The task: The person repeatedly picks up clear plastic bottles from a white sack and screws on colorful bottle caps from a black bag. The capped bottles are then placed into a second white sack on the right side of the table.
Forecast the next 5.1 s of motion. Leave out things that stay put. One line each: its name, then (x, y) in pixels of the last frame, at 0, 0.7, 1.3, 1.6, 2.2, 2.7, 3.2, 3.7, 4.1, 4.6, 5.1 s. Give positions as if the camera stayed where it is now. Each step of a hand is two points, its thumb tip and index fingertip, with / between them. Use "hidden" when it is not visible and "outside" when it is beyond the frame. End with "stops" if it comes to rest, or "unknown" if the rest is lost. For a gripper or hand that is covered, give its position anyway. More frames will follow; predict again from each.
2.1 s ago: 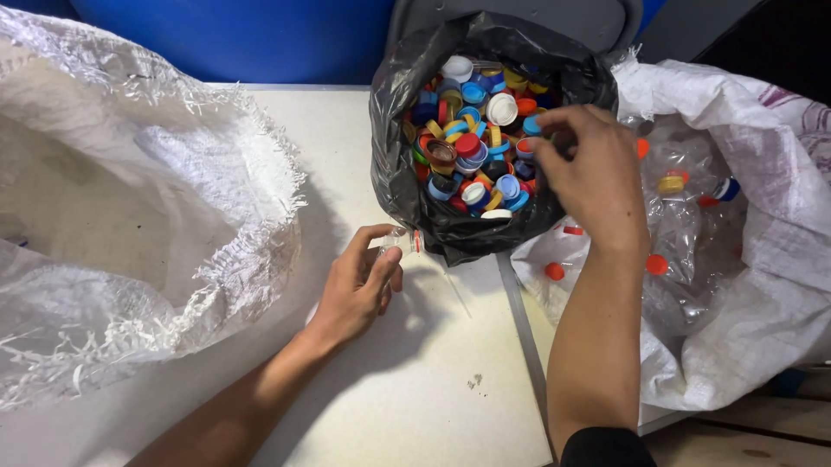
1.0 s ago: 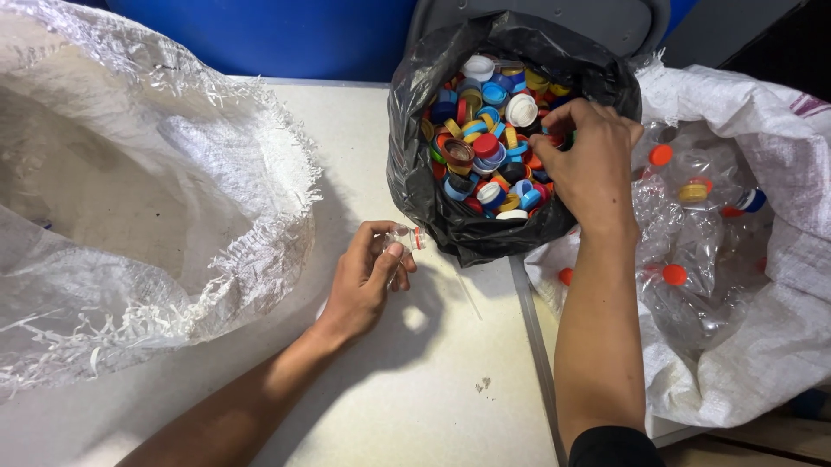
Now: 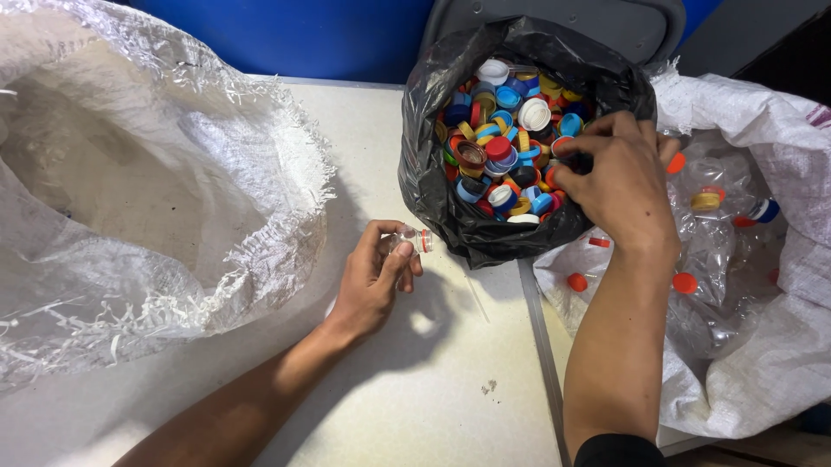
orange bottle cap: (554, 175) (484, 191) (413, 229) (414, 231) (418, 227) (546, 154) (566, 132) stops
left hand: (407, 242)/(412, 234) (397, 236)/(406, 232) (384, 229)/(402, 232) (385, 230)/(405, 234) (389, 232)/(405, 234) (393, 234)/(407, 236) stops
right hand: (553, 179)/(561, 153) (485, 197)/(470, 168) (418, 240)/(404, 215) (414, 244)/(402, 216) (410, 234)/(415, 218) (549, 154)/(553, 137) (514, 194)/(521, 174) (509, 187)/(521, 174) (514, 181)/(522, 174) (509, 191)/(518, 185) (514, 188)/(525, 186)

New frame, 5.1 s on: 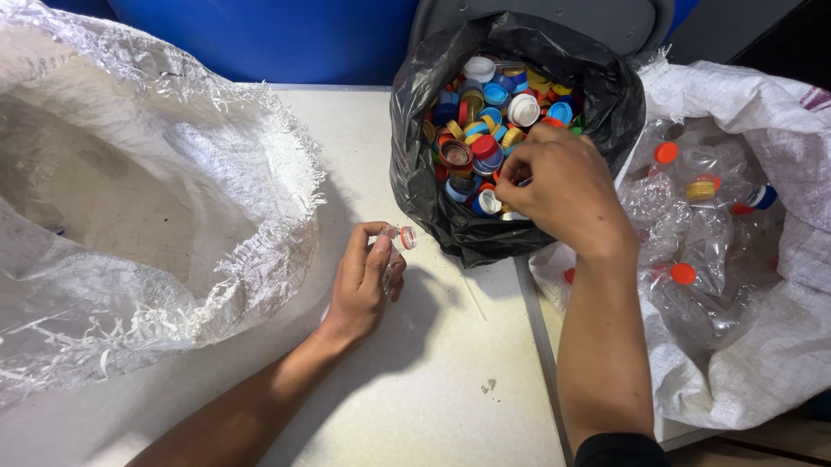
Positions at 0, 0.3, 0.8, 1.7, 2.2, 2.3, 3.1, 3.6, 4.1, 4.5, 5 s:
small clear bottle with red neck ring: (392, 249) (392, 250) (391, 252) (388, 250) (385, 254) (385, 255) (370, 253) (399, 242) (760, 180) (706, 154) hidden
orange bottle cap: (499, 178) (475, 175) (407, 222) (402, 230) (399, 233) (399, 233) (381, 229) (416, 227) (794, 180) (707, 169) (707, 169)
left hand: (385, 239)/(399, 241) (384, 238)/(398, 241) (383, 239)/(396, 240) (376, 235)/(393, 237) (371, 233)/(392, 237) (371, 232)/(394, 236) (355, 230)/(382, 251) (358, 242)/(383, 208) (379, 236)/(391, 210) (386, 234)/(401, 215) (412, 253)/(420, 260)
right hand: (503, 186)/(514, 183) (475, 185)/(475, 167) (409, 233)/(418, 217) (400, 240)/(400, 216) (403, 245)/(400, 224) (401, 244)/(400, 224) (362, 232)/(386, 230) (406, 238)/(435, 232) (784, 191)/(804, 183) (745, 156)/(778, 141) (240, 227)/(236, 188)

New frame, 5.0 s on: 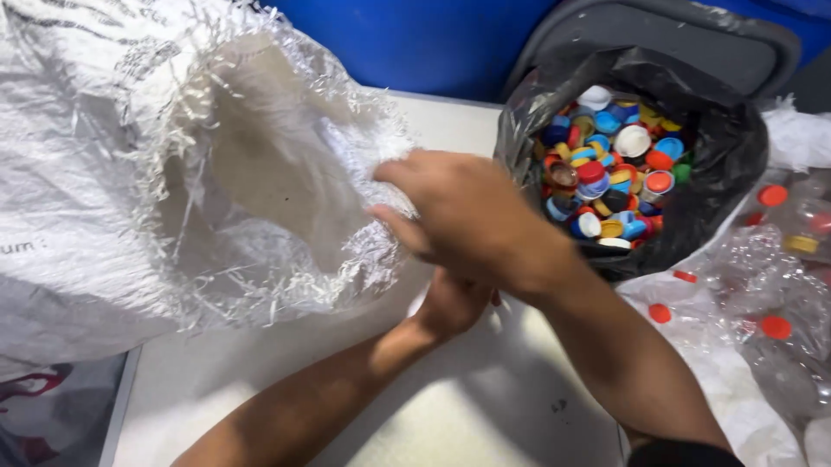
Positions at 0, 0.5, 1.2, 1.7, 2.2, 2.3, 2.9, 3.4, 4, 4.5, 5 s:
clear bottle with orange neck ring: hidden hidden hidden hidden hidden hidden hidden (264, 125) (479, 203) (488, 270) (493, 291)
left hand: (497, 266)/(502, 273) (493, 245)/(495, 253) (496, 245)/(491, 251) (493, 244)/(491, 251) (494, 244)/(491, 250) (492, 243)/(492, 250) (492, 242)/(492, 249) (504, 253)/(502, 257) (485, 249)/(496, 235) (488, 257)/(494, 234) (500, 275)/(510, 250)
right hand: (377, 217)/(378, 181) (221, 238)/(213, 203) (221, 223)/(217, 202) (224, 216)/(234, 203) (228, 171)/(211, 136) (227, 170)/(237, 127) (225, 179)/(218, 169) (244, 130)/(247, 91) (505, 227)/(526, 204) (551, 279)/(559, 267) (683, 180)/(693, 174)

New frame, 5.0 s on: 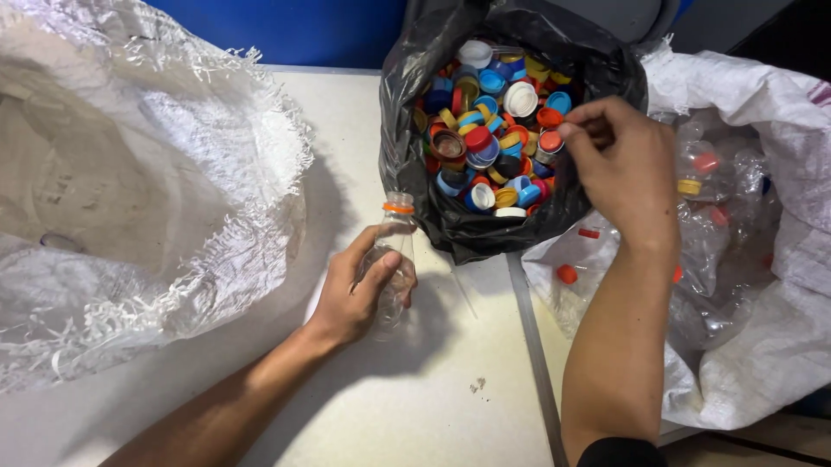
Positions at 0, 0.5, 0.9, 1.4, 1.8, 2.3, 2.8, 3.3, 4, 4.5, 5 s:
clear bottle with orange neck ring: (392, 270) (399, 272) (399, 279) (406, 292) (388, 269) (396, 278) (393, 289) (398, 290) (406, 287) (409, 292) (402, 297)
red bottle cap: (476, 139) (484, 130) (422, 209) (436, 236) (410, 223) (428, 245) hidden hidden hidden hidden hidden
left hand: (394, 253)/(408, 222) (410, 267)/(422, 244) (409, 269)/(417, 230) (422, 292)/(430, 249) (413, 277)/(398, 217) (429, 291)/(415, 232) (400, 271)/(421, 249) (406, 271)/(421, 267) (409, 262)/(427, 264) (407, 258)/(437, 265) (398, 253)/(430, 264)
right hand: (566, 125)/(575, 118) (471, 146)/(482, 115) (434, 222)/(430, 204) (428, 243)/(434, 230) (447, 248)/(425, 190) (424, 273)/(426, 234) (388, 219)/(400, 212) (402, 209)/(397, 204) (409, 202)/(400, 201) stops

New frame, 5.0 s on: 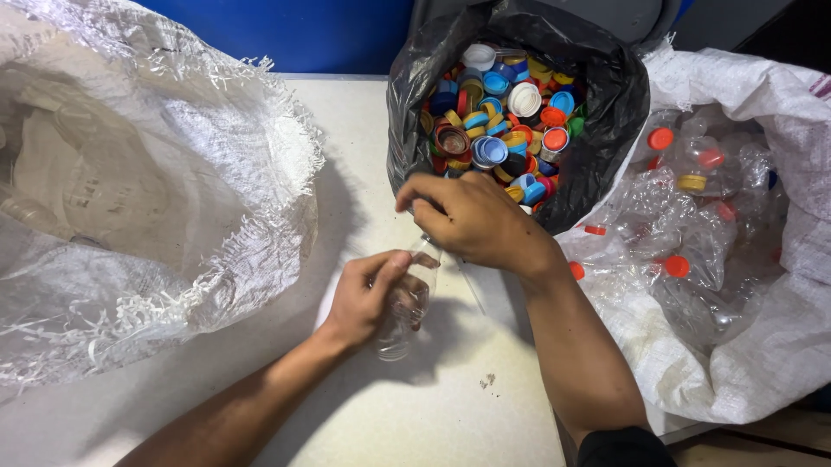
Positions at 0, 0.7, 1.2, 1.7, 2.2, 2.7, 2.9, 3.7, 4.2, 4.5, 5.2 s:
clear bottle with orange neck ring: (408, 298) (415, 303) (411, 305) (526, 275) (812, 123) (784, 147) (782, 148) hidden hidden hidden hidden
red bottle cap: hidden hidden hidden (594, 254) outside outside outside hidden hidden hidden hidden
left hand: (403, 255)/(435, 267) (415, 266)/(438, 272) (401, 267)/(431, 272) (387, 279)/(418, 224) (399, 253)/(415, 234) (401, 256)/(415, 238) (400, 258)/(413, 238) (420, 257)/(426, 269) (410, 248)/(417, 252) (376, 231)/(382, 235) (375, 218)/(379, 224)
right hand: (416, 207)/(404, 204) (432, 216)/(419, 220) (413, 227)/(413, 224) (546, 269)/(558, 237) (817, 156)/outside (792, 134)/outside (798, 125)/(823, 108) (654, 177)/(689, 112) (274, 269)/(245, 226) (62, 192)/(100, 173) (64, 152)/(86, 145)

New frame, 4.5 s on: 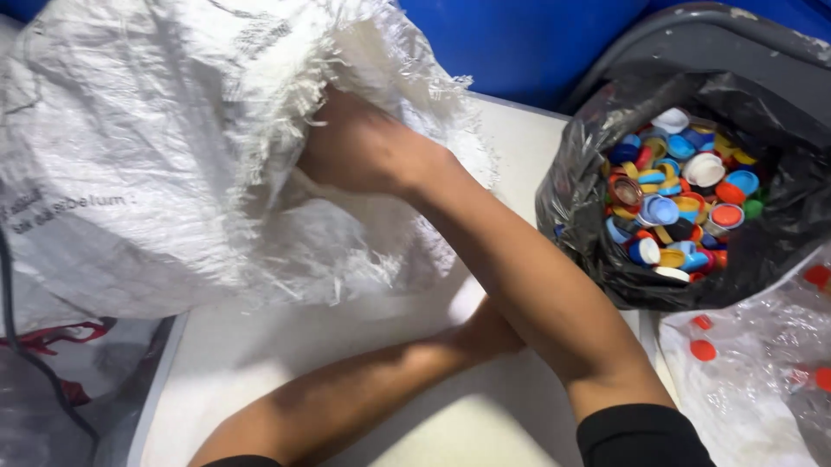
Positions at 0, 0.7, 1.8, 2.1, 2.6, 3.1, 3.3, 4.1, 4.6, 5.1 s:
orange bottle cap: (730, 193) (730, 193) (730, 193) (730, 193) (730, 193) (730, 193) (738, 199) (688, 203) (653, 205) (585, 259)
clear bottle with red neck ring: hidden hidden (634, 332) (565, 287) (576, 312) (549, 296) (539, 295) (537, 292) (524, 284) (524, 282)
left hand: (517, 268)/(518, 272) (513, 254)/(513, 259) (512, 250)/(531, 237) (559, 328)/(557, 314) (558, 330)/(595, 293) (563, 335)/(608, 298) (560, 333)/(597, 291) (566, 334)/(592, 305) (565, 311)/(573, 291) (557, 296)/(556, 281)
right hand: (296, 166)/(318, 155) (296, 131)/(309, 128) (676, 294)/(669, 268) (617, 258)/(610, 232) (738, 224)/(749, 206) (719, 207)/(756, 174) (733, 207)/(757, 183) (685, 193)/(697, 184) (687, 206)/(681, 204) (599, 254)/(595, 236)

